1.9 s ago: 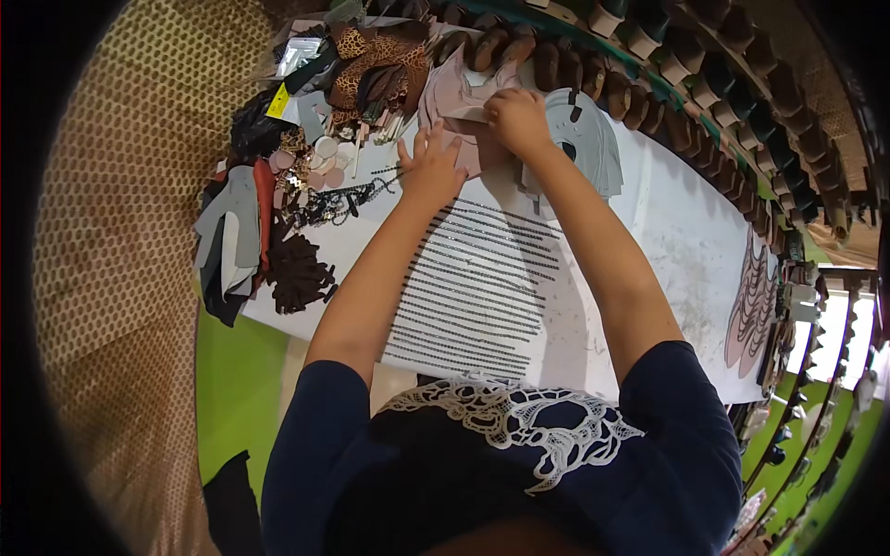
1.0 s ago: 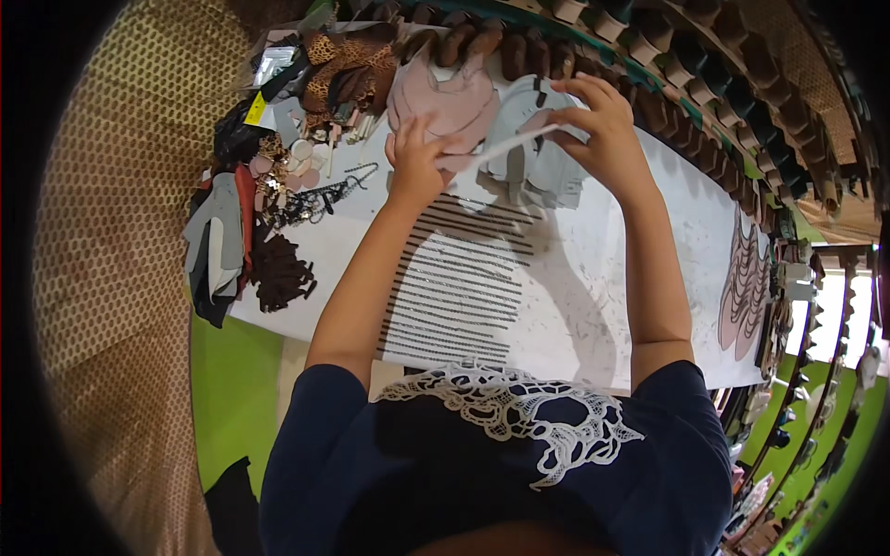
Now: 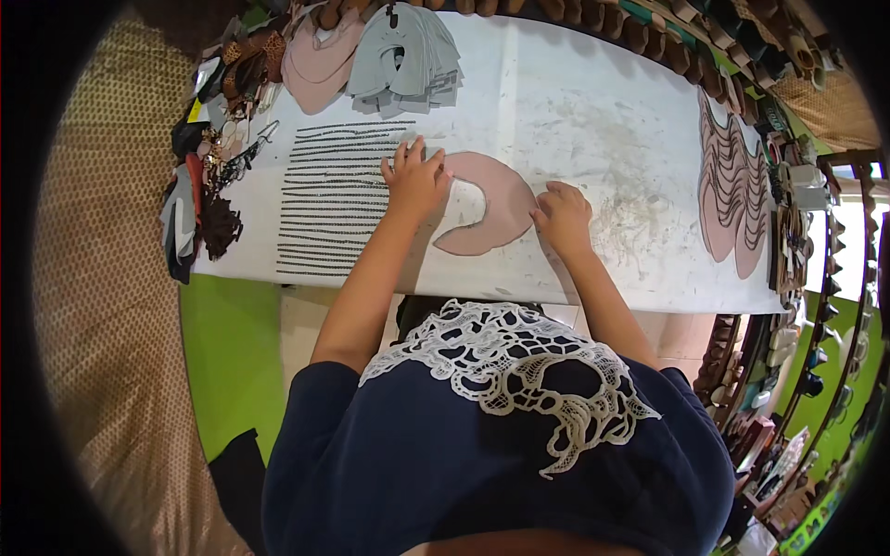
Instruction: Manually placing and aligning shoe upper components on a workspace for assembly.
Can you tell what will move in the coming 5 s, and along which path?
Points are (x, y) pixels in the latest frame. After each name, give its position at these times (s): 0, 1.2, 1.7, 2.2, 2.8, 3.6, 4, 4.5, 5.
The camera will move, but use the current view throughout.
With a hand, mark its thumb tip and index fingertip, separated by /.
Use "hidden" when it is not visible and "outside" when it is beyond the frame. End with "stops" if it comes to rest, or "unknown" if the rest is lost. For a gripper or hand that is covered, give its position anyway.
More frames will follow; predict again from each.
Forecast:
pink U-shaped shoe upper: (508, 199) (473, 160) (461, 159) stops
dark beaded trim strip: (356, 124) (356, 124) (356, 124) (356, 124) (356, 124) (354, 123) (356, 124) (353, 116) (466, 165)
left hand: (449, 174)/(440, 163) (440, 221)/(434, 203) (421, 225)/(415, 206) (311, 211)/(306, 201) (306, 139)/(308, 131) (310, 131)/(311, 131) (309, 128)/(310, 127) (303, 127)/(304, 125) (406, 190)/(402, 189)
right hand: (534, 213)/(540, 203) (512, 188)/(511, 166) (482, 196)/(477, 181) (429, 197)/(427, 187) (425, 143)/(425, 135) (430, 124)/(431, 122) (435, 123)/(432, 122) (440, 119)/(438, 116) (549, 151)/(548, 147)

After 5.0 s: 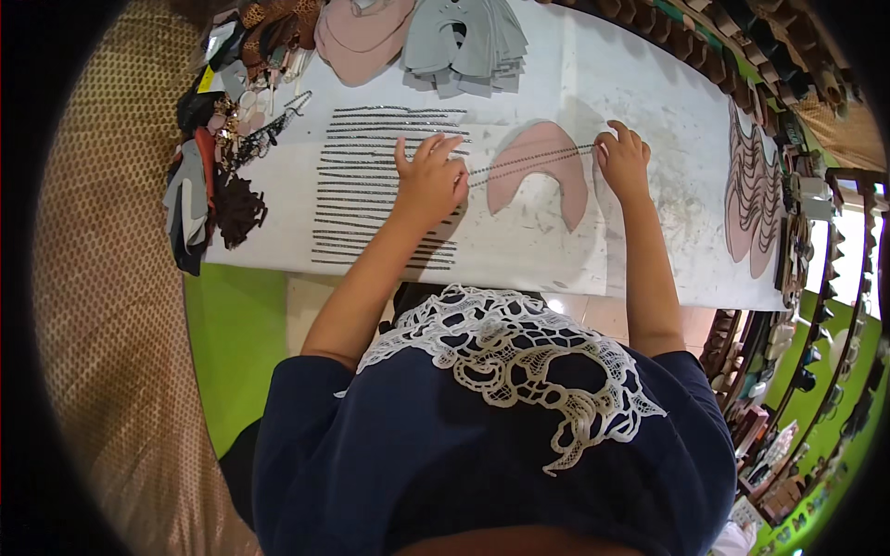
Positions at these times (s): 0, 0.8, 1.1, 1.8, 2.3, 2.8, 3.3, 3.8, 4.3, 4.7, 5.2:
dark beaded trim strip: (530, 157) (536, 181) (538, 181) (536, 176) (538, 177) (535, 175) (533, 173) stops
left hand: (460, 177)/(457, 176) (486, 212)/(482, 212) (486, 214)/(483, 215) (488, 220)/(487, 219) (488, 230)/(487, 212) (499, 233)/(496, 213) (507, 230)/(503, 208) (509, 228)/(503, 207) (517, 221)/(508, 199) (522, 219)/(509, 195) (525, 217)/(515, 187)
right hand: (598, 147)/(598, 142) (546, 184)/(541, 174) (545, 181)/(543, 175) (542, 176)/(539, 169) (546, 179)/(541, 172) (546, 178)/(540, 171) (545, 175)/(536, 169) (540, 172)/(531, 166) (536, 174)/(532, 167) stops

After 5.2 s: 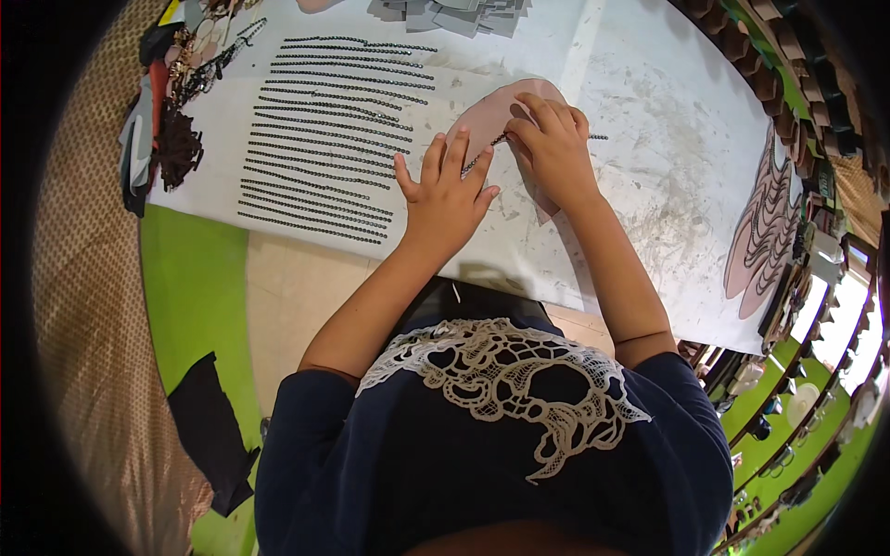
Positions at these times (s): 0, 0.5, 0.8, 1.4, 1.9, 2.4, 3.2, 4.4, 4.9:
left hand: (492, 191)/(486, 153) (494, 188)/(488, 151) (499, 183)/(494, 144) (501, 183)/(495, 144) (509, 183)/(505, 143) (510, 182)/(506, 144) (503, 187)/(497, 141) (520, 185)/(521, 145) (520, 186)/(521, 146)
right hand: (513, 138)/(511, 129) (516, 141)/(514, 134) (516, 144)/(514, 135) (534, 147)/(533, 134) (540, 146)/(542, 137) (537, 150)/(540, 146) (534, 153)/(537, 149) (555, 158)/(560, 147) (551, 162)/(558, 153)

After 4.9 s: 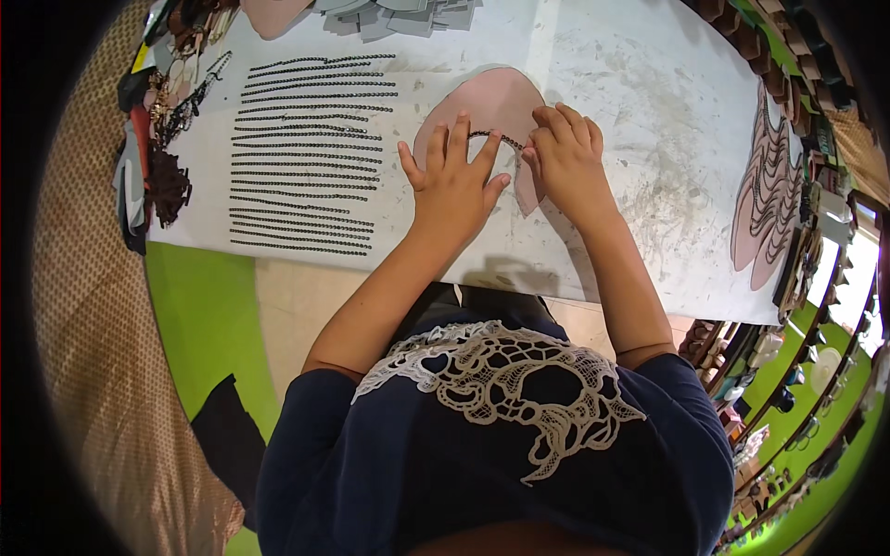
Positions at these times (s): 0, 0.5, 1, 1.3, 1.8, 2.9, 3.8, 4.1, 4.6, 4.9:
left hand: (502, 180)/(496, 138) (504, 180)/(498, 137) (508, 183)/(511, 144) (512, 186)/(513, 147) (512, 187)/(514, 150) (508, 195)/(515, 161) (488, 184)/(516, 157) (489, 191)/(520, 170) stops
right hand: (530, 150)/(535, 140) (527, 153)/(533, 146) (528, 159)/(532, 152) (537, 162)/(540, 155) (524, 172)/(530, 163) (527, 184)/(529, 174) (521, 189)/(520, 177) (530, 192)/(525, 180) (527, 206)/(524, 194) (529, 209)/(523, 197)

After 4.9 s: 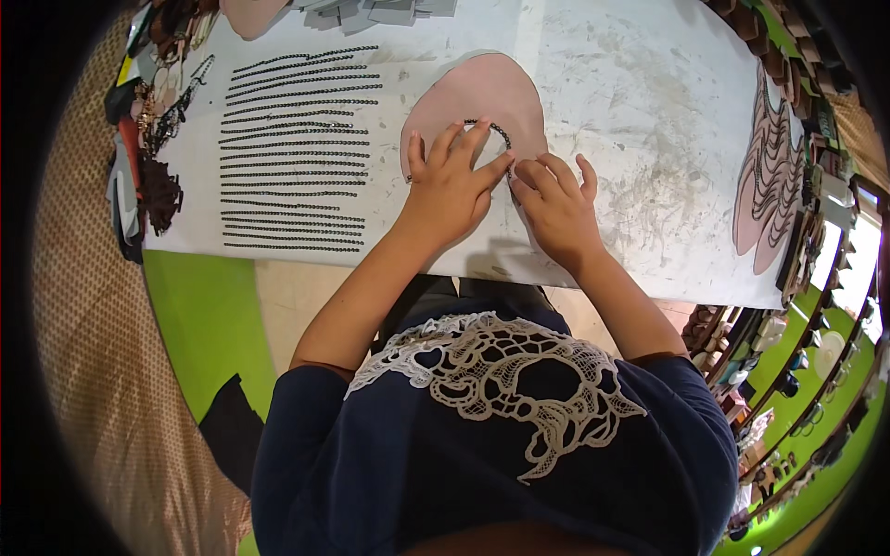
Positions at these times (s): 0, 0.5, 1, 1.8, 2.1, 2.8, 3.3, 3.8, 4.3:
left hand: (482, 183)/(511, 159) (486, 191)/(510, 177) (487, 193)/(509, 176) (468, 191)/(490, 168) (407, 193)/(412, 162) (415, 207)/(415, 171) (419, 202)/(418, 168) stops
right hand: (524, 196)/(517, 184) (525, 200)/(516, 186) (525, 205)/(522, 198) (528, 230)/(531, 191) (526, 227)/(528, 189) (496, 182)/(503, 138) (443, 191)/(444, 141) (464, 164)/(471, 114) (453, 165)/(458, 114)

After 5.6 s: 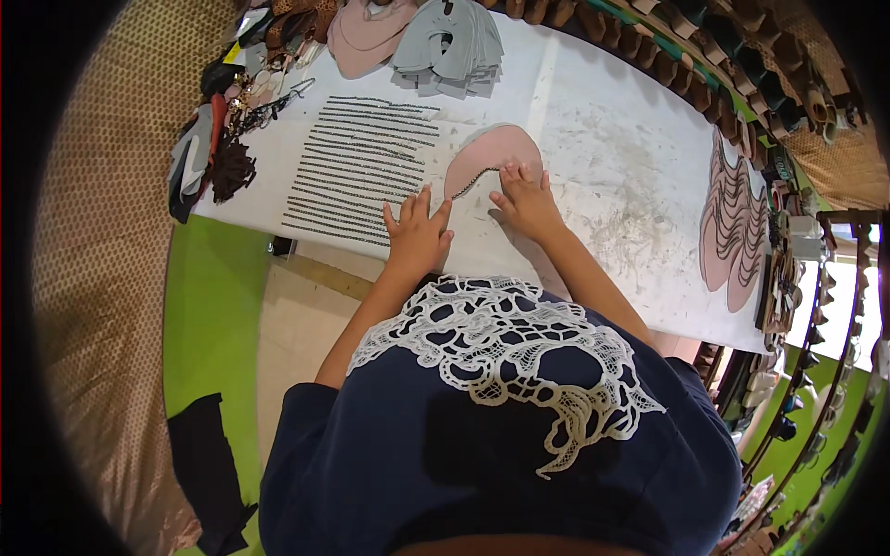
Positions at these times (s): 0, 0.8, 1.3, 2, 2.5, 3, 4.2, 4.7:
pink U-shaped shoe upper: (501, 147) (501, 147) (500, 147) (505, 155) (536, 197) (513, 209) stops
dark beaded trim strip: (491, 168) (491, 168) (500, 170) (495, 147) (513, 170) (516, 183) (502, 170) (502, 170)
left hand: (448, 235)/(448, 202) (450, 228)/(448, 201) (450, 193)/(445, 179) (492, 211)/(467, 178) (459, 167)/(459, 163) (471, 161)/(468, 143) (480, 173)/(485, 148) (479, 174)/(480, 143)
right hand: (492, 198)/(504, 167) (498, 193)/(511, 160) (519, 174)/(513, 148) (511, 136)/(513, 132) (569, 165)/(569, 158) (539, 197)/(547, 175) (484, 211)/(497, 179) (491, 215)/(505, 184)

